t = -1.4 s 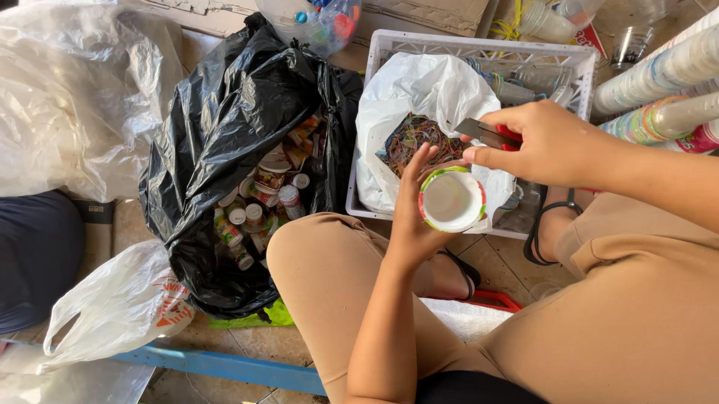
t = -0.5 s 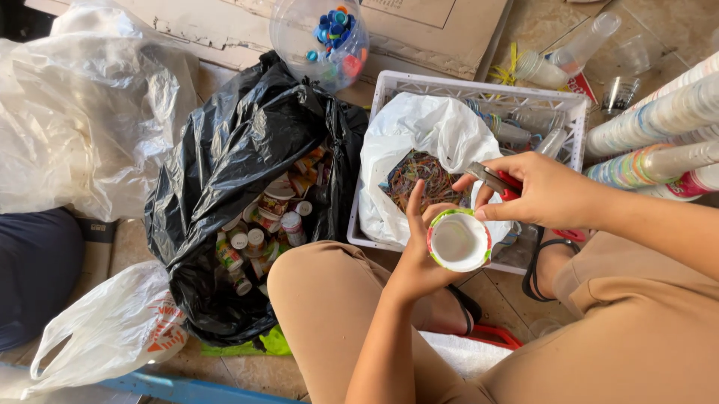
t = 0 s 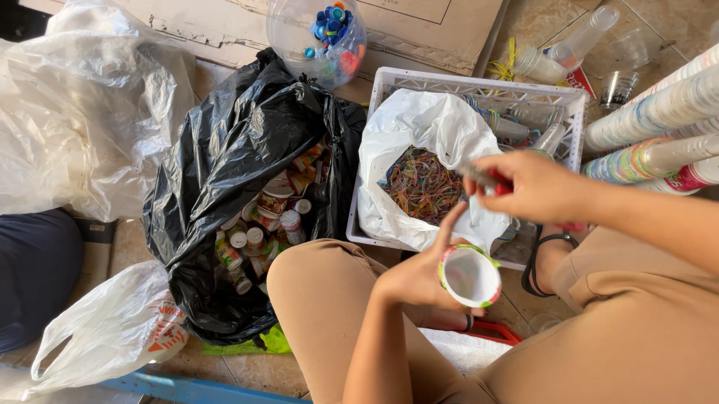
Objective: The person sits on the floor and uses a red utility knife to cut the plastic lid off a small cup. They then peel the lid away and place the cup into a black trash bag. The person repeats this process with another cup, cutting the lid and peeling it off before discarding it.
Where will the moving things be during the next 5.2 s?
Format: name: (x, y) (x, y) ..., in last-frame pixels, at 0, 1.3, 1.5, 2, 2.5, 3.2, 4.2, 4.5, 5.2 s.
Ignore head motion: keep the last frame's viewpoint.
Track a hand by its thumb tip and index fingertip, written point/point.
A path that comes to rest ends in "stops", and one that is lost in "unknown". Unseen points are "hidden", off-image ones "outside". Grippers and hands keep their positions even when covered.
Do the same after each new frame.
red utility knife: (501, 189) (514, 224) (512, 230) (526, 123) (503, 146) (545, 190) (557, 249) (558, 248) (568, 249)
white cup with colorful fruit label: (469, 276) (476, 282) (477, 288) (510, 331) (507, 277) (503, 232) (463, 208) (459, 203) (458, 198)
left hand: (468, 315)/(462, 204) (470, 318)/(490, 280) (467, 324)/(489, 289) (500, 367)/(557, 316) (504, 312)/(514, 248) (507, 258)/(495, 200) (454, 222)/(483, 201) (456, 218)/(476, 198) (465, 220)/(457, 193)
right hand: (484, 203)/(470, 195) (504, 249)/(505, 244) (498, 253)/(505, 256) (502, 150)/(502, 144) (485, 167)/(489, 168) (528, 216)/(510, 204) (516, 212)/(522, 227) (514, 210)/(518, 226) (516, 203)/(523, 220)

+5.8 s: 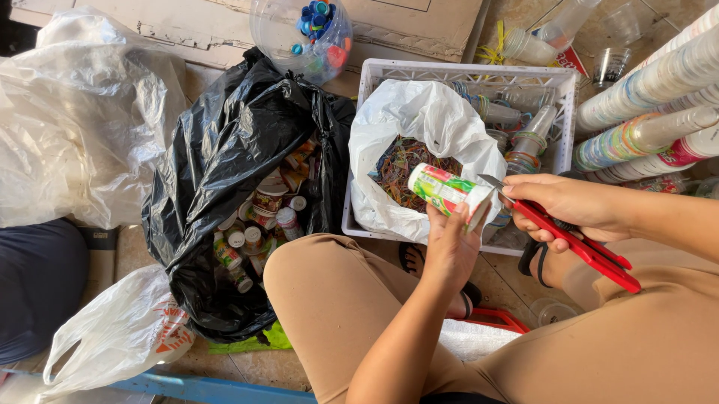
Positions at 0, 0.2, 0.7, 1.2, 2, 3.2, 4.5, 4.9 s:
white cup with colorful fruit label: (448, 192) (437, 190) (443, 191) (437, 191) (425, 190) (437, 198) (443, 193) (441, 193)
left hand: (464, 211)/(450, 188) (454, 206)/(440, 191) (450, 212)/(445, 187) (451, 210)/(438, 183) (443, 206)/(425, 180) (446, 210)/(428, 188) (465, 212)/(444, 189) (461, 208)/(440, 184)
right hand: (506, 190)/(514, 208) (505, 201)/(513, 219) (501, 195)/(514, 214) (499, 200)/(506, 220) (499, 204)/(512, 223) (496, 205)/(509, 222) (503, 197)/(509, 215) (500, 196)/(498, 212)

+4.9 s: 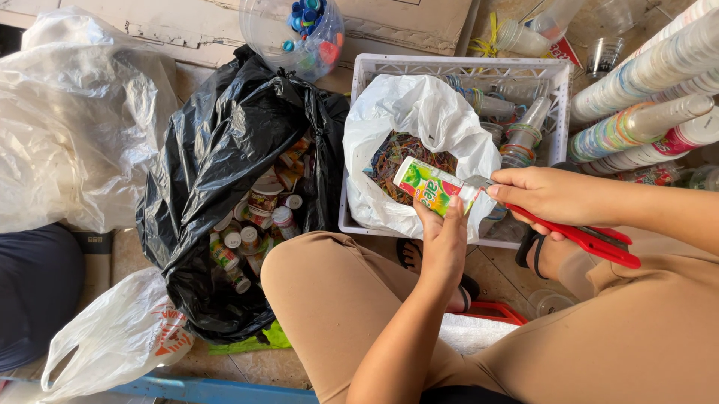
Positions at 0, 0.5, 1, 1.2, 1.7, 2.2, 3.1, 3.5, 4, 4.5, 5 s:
red utility knife: (555, 226) (559, 222) (561, 218) (556, 210) (505, 143) (500, 141) (502, 209) (503, 207) (506, 210) (513, 220) (514, 214)
white cup with colorful fruit label: (435, 189) (437, 192) (425, 193) (409, 192) (362, 190) (369, 186) (391, 182) (390, 182) (400, 184) stops
left hand: (456, 203)/(434, 179) (461, 208)/(441, 188) (445, 200)/(414, 197) (428, 195)/(402, 190) (376, 189)/(371, 185) (379, 180)/(367, 185) (411, 194)/(396, 172) (410, 194)/(396, 170) (423, 196)/(406, 173) (418, 189)/(399, 173) (415, 191)/(397, 175)
right hand: (495, 191)/(493, 206) (488, 189)/(510, 213) (485, 189)/(511, 211) (482, 173)/(511, 196) (464, 154)/(482, 118) (477, 152)/(473, 125) (454, 182)/(443, 190) (456, 179)/(447, 190) (457, 185)/(460, 202) (456, 200)/(464, 218) (461, 187)/(451, 198)

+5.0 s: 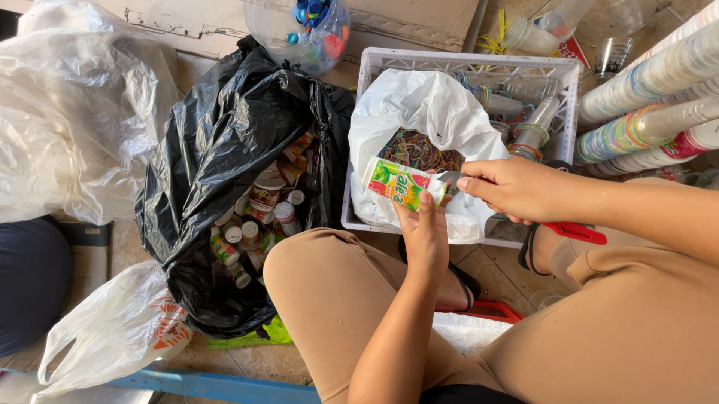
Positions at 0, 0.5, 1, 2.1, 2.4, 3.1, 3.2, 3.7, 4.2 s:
red utility knife: (526, 214) (524, 220) (527, 209) (524, 219) (527, 219) (528, 223) (527, 220) (517, 202) (508, 177)
white cup with colorful fruit label: (406, 185) (405, 185) (405, 182) (409, 185) (412, 191) (416, 191) (411, 189) (378, 186) (439, 174)
left hand: (425, 189)/(405, 172) (422, 187)/(405, 173) (409, 191)/(399, 170) (417, 193)/(402, 181) (423, 195)/(409, 187) (424, 199)/(405, 192) (420, 196)/(400, 190) (379, 192)/(371, 186) (456, 199)/(430, 163)
right hand: (472, 186)/(460, 196) (468, 199)/(455, 209) (471, 184)/(466, 199) (465, 191)/(472, 208) (467, 193)/(476, 209) (472, 199)/(470, 214) (471, 189)/(465, 204) (460, 191)/(470, 194) (453, 183)/(460, 140)

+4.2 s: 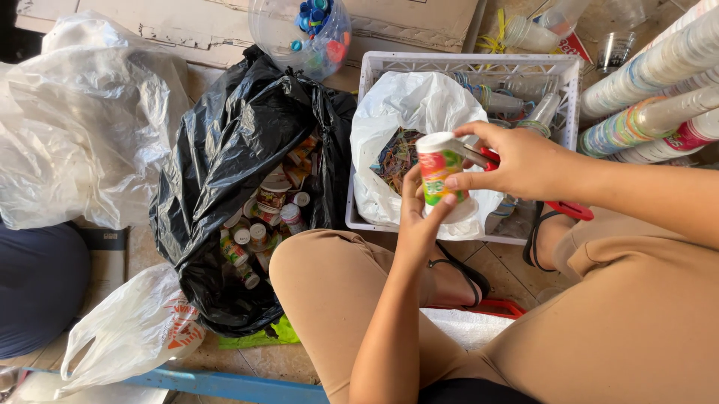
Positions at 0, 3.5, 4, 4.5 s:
fruit drink cup with green lid: hidden (307, 254) (311, 253) (261, 255)
left hand: (458, 196)/(432, 161) (316, 249)/(309, 253) (323, 252)/(298, 254) (287, 249)/(236, 246)

